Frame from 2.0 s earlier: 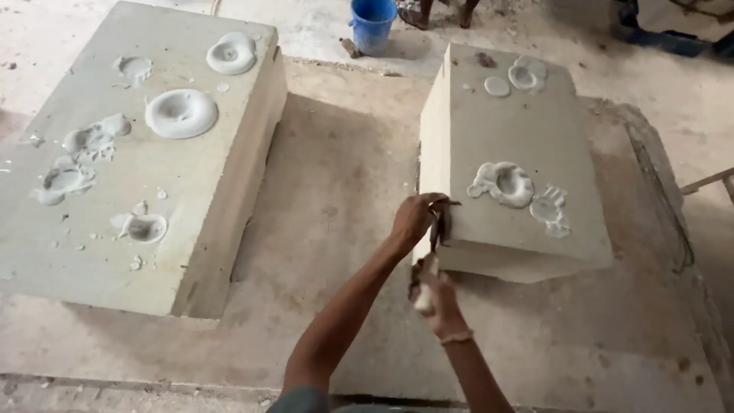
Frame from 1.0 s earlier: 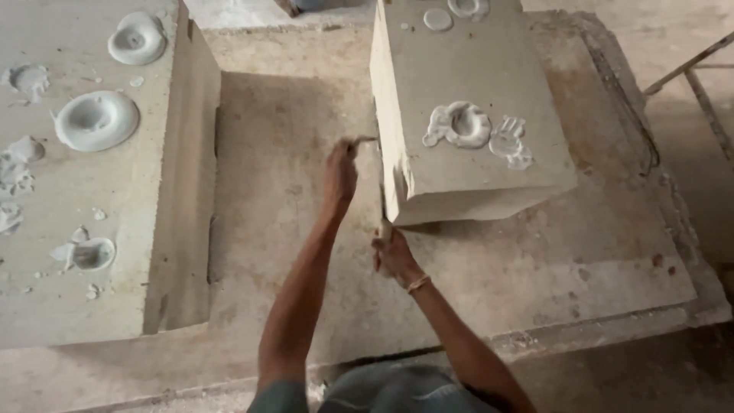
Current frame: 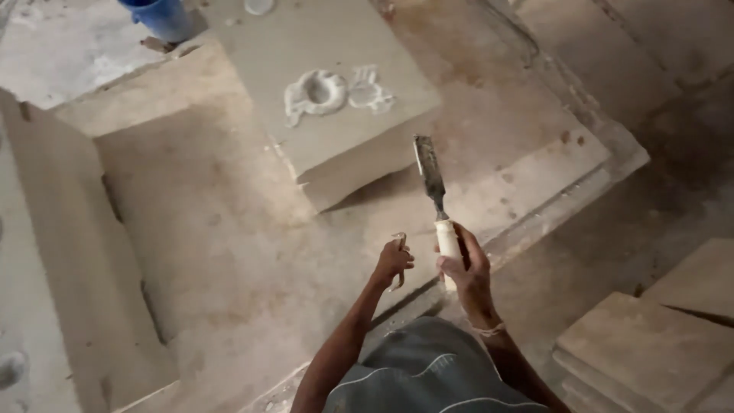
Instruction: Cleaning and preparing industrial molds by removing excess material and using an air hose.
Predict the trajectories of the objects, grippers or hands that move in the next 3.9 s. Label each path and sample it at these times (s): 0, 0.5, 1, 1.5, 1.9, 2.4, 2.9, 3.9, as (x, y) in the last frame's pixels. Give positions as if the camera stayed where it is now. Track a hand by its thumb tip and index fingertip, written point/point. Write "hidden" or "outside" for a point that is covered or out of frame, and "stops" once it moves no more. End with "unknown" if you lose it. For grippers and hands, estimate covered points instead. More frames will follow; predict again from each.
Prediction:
white-handled chisel: (439, 211) (486, 176) (437, 158) (444, 147) (453, 150) (433, 134) (442, 138) (392, 145)
bent metal mold clamp: (400, 259) (486, 170) stops
left hand: (410, 250)/(410, 248) (459, 199)/(459, 174) (415, 171)/(425, 143) (388, 165)/(397, 143) (284, 151)/(284, 138) (285, 153)/(285, 134) (293, 158)/(289, 135) (292, 155)/(289, 134)
right hand: (441, 257)/(448, 223) (496, 217)/(490, 192) (479, 169)/(449, 178) (474, 184)/(459, 156) (487, 185)/(469, 155) (470, 172)/(449, 138) (477, 172)/(450, 141) (428, 172)/(405, 147)

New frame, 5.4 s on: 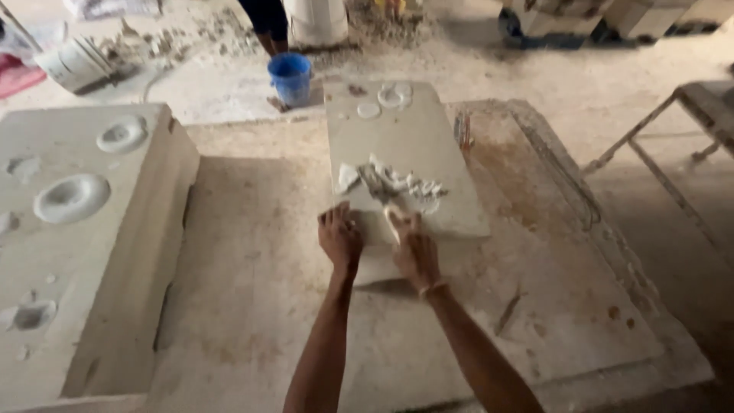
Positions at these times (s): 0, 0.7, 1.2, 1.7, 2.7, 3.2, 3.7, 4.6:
white-handled chisel: (383, 200) (429, 216) (381, 211) (391, 178) (422, 151) (427, 125) (420, 117) (396, 107)
large C-shaped plaster scrap: (392, 179) (385, 154) (385, 154) (385, 154) (413, 114) (392, 102) stops
flat angular plaster scrap: (347, 177) (341, 161) stops
left hand: (347, 222)/(347, 204) (345, 224)/(348, 204) (344, 225)/(345, 204) (348, 222)/(352, 207) (353, 225)/(356, 209) stops
right hand: (401, 240)/(394, 210) (453, 248)/(438, 221) (411, 247)/(391, 222) (408, 213)/(399, 188) (432, 172)/(425, 149) (437, 147)/(430, 129) (429, 141)/(425, 124) (401, 130)/(398, 113)

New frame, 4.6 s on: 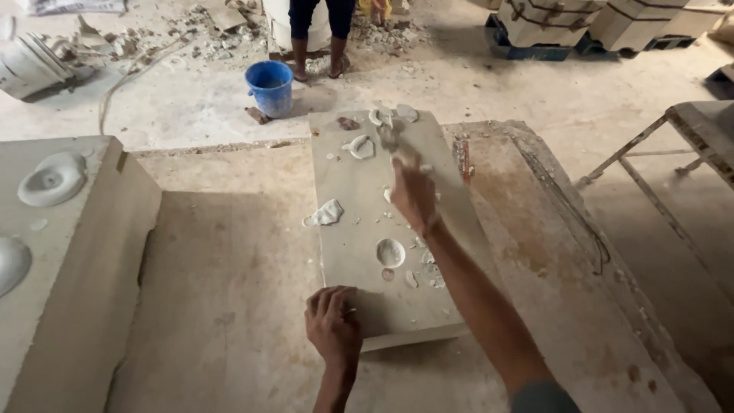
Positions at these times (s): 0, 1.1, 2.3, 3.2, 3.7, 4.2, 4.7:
white-handled chisel: (393, 151) (393, 221) (383, 183) (371, 168) (369, 164) (401, 215) (409, 212)
left hand: (345, 308)/(351, 290) (353, 306)/(356, 290) (350, 297)/(356, 286) stops
right hand: (400, 179)/(396, 158) (404, 246)/(395, 223) (402, 208)/(390, 186) (387, 201)/(379, 183) (379, 199)/(373, 179) (416, 242)/(409, 218) (422, 236)/(412, 211)

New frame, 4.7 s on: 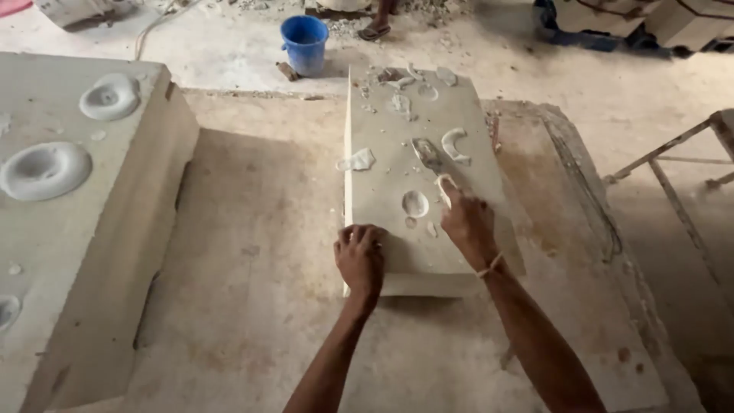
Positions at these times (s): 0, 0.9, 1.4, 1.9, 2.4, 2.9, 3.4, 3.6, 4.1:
white-handled chisel: (438, 172) (447, 169) (440, 166) (452, 165) (443, 155) (441, 143) (411, 121) (431, 167) (412, 101)
right hand: (447, 196)/(441, 172) (455, 199)/(453, 174) (446, 191)/(445, 171) (456, 188)/(455, 168) (450, 184)/(450, 163) (449, 163)/(449, 145) (419, 140)/(418, 124) (433, 193)/(434, 172) (418, 124)/(418, 104)

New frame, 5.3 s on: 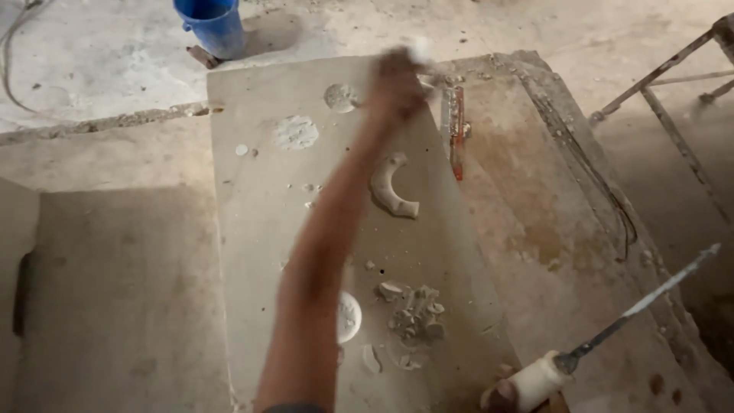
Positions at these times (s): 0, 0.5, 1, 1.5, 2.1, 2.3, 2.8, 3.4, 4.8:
white-handled chisel: (591, 346) (567, 325) outside outside (448, 342) (546, 373) (540, 377) (513, 387) outside
left hand: (441, 80)/(421, 69) (351, 141)/(316, 105) (533, 367)/(522, 308) outside/(560, 403) (315, 386)/(322, 351) (316, 375)/(308, 342) (319, 375)/(309, 333) (310, 366)/(289, 329) outside
right hand: (501, 345)/(515, 347) (501, 364)/(506, 362) outside outside (494, 379)/(481, 350) outside/(584, 388) outside/(575, 381) outside/(552, 388) outside

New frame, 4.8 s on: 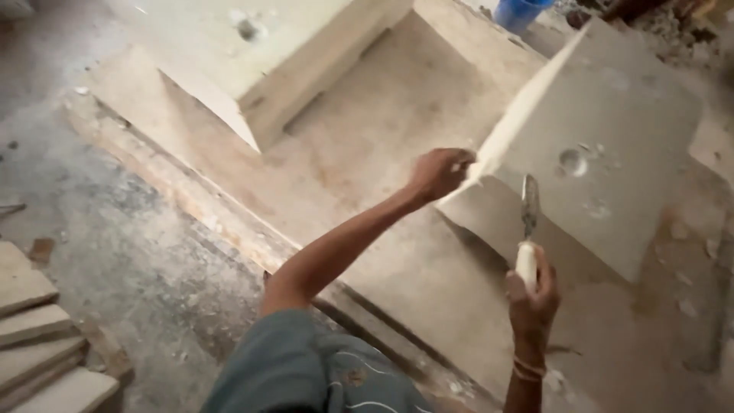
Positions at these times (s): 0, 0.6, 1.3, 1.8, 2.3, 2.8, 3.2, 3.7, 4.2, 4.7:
white-handled chisel: (528, 235) (234, 98) (210, 46) (178, 58) (152, 1) outside outside outside outside outside
left hand: (462, 169)/(473, 161) (191, 44)/(192, 14) (186, 48)/(190, 12) outside outside outside outside outside outside outside
right hand: (513, 270)/(529, 247) (241, 136)/(240, 106) (209, 76)/(209, 42) (172, 89)/(178, 58) (142, 36)/(151, 7) (172, 10)/outside outside outside (201, 0)/outside (202, 10)/outside

